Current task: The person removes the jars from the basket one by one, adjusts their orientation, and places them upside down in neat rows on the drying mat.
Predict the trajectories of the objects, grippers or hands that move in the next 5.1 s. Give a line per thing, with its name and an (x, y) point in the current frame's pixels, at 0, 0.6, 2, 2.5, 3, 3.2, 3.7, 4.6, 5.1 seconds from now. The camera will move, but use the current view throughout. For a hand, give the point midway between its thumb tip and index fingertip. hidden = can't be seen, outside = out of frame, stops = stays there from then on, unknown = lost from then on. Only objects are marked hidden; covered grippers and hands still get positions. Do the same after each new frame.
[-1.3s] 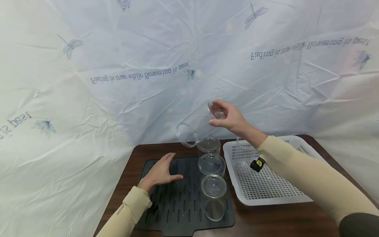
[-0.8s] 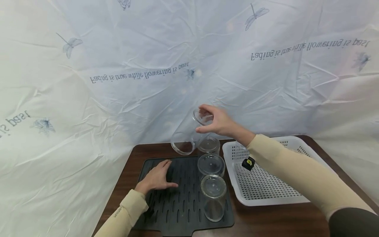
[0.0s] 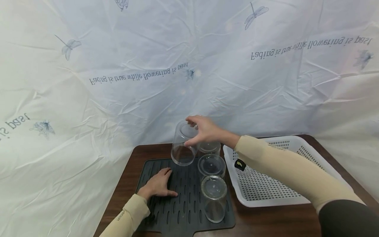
wide clear plastic jar: (185, 143) (185, 152) (186, 159) stops
right hand: (185, 132) (182, 142) (182, 151) (182, 152) (182, 154) (182, 155) (182, 155) (181, 148) (187, 140)

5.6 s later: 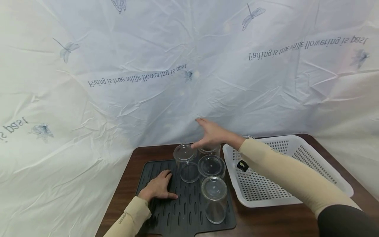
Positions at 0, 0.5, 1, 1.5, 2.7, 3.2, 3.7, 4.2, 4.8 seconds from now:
right hand: (194, 131) (203, 123) (215, 120) (229, 119) (249, 133) (250, 138) (249, 141) (247, 142) (246, 146)

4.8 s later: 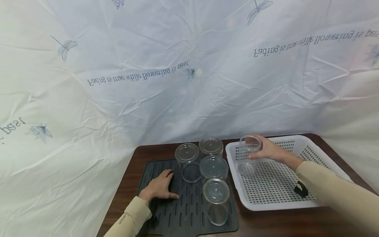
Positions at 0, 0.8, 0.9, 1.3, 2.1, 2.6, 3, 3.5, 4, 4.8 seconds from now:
tall narrow clear plastic jar: (249, 155) (249, 156) (248, 156) (248, 156) (252, 151) (254, 147) (256, 144) (256, 140) (254, 136) (245, 131)
right hand: (250, 146) (250, 151) (250, 151) (250, 152) (253, 146) (254, 141) (254, 137) (251, 133) (247, 131) (236, 129)

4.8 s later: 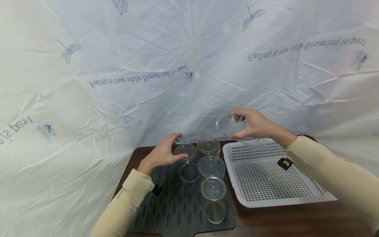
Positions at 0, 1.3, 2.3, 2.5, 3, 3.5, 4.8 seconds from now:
tall narrow clear plastic jar: (240, 130) (226, 131) (222, 133) (223, 133) (223, 134) (222, 133) (222, 131)
left hand: (186, 145) (199, 136) (205, 136) (207, 136) (207, 136) (203, 134) (201, 133)
right hand: (233, 129) (216, 132) (211, 136) (211, 137) (212, 138) (213, 123) (236, 115)

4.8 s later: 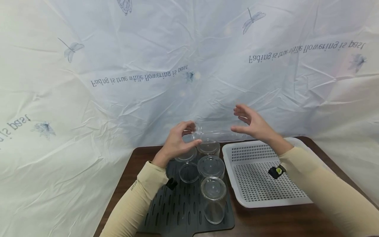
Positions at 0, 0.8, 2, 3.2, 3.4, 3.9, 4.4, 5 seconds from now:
tall narrow clear plastic jar: (221, 131) (221, 130) (222, 131) (223, 130) (222, 130) (217, 128) (210, 136) (203, 144)
left hand: (200, 133) (200, 132) (199, 132) (198, 132) (197, 131) (186, 139) (179, 148) (175, 154)
right hand: (236, 116) (239, 123) (236, 131) (237, 129) (237, 127) (233, 123) (225, 125) (213, 133)

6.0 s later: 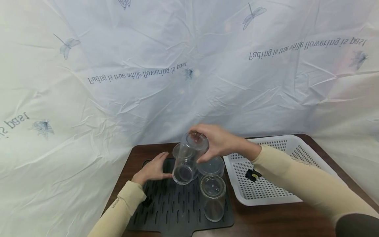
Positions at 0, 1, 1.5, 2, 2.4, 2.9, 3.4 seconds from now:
tall narrow clear plastic jar: (190, 158) (186, 166) (186, 169) (187, 170) (187, 171) (189, 174) hidden
left hand: (171, 165) (172, 170) (172, 172) (172, 174) unknown
right hand: (193, 149) (186, 158) (186, 161) (186, 162) (186, 163) (188, 165) unknown

